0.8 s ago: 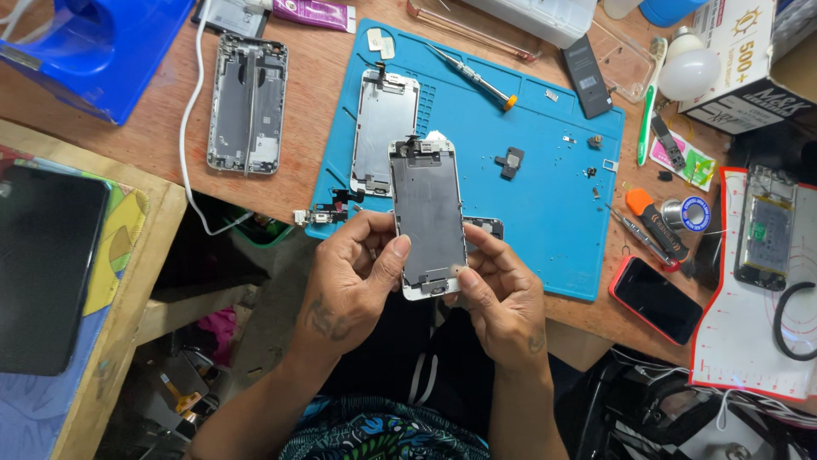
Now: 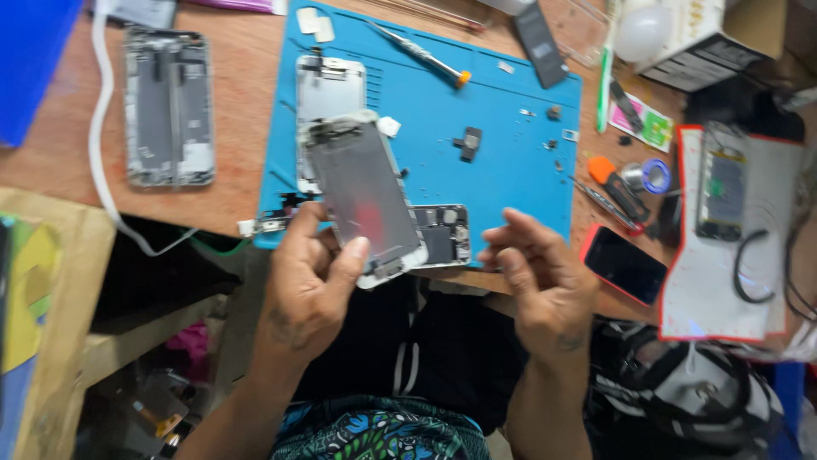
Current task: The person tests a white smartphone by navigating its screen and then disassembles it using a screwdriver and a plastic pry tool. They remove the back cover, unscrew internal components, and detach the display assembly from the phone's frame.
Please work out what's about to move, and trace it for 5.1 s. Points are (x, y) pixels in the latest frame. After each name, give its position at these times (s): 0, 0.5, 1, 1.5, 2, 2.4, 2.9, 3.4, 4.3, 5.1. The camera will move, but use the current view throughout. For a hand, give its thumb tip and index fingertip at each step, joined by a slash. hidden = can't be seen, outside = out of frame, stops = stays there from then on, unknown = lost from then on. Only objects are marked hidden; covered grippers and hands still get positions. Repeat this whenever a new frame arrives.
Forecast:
white phone display assembly with gray metal backing: (364, 198) (377, 189) (360, 189) (339, 174) (305, 176) (296, 179) (254, 150) (304, 30) outside outside
slim silver precision screwdriver: (605, 204) (607, 205) (651, 198) (452, 263) (405, 260) (395, 259) (368, 234) (399, 120) (457, 101) hidden
left hand: (362, 242)/(361, 211) (385, 239)/(376, 205) (385, 236)/(365, 191) (366, 228)/(346, 195) (336, 232)/(315, 202) (330, 236)/(308, 215) (293, 213)/(262, 180) (316, 88)/(301, 53) (325, 43)/(308, 9) (316, 45)/(296, 21)
right hand: (509, 253)/(514, 217) (609, 216)/(615, 202) (637, 203)/(648, 198) (471, 283)/(473, 258) (419, 275)/(418, 256) (403, 270)/(408, 252) (372, 244)/(369, 210) (388, 126)/(394, 99) (440, 108)/(435, 92) (430, 125)/(407, 83)

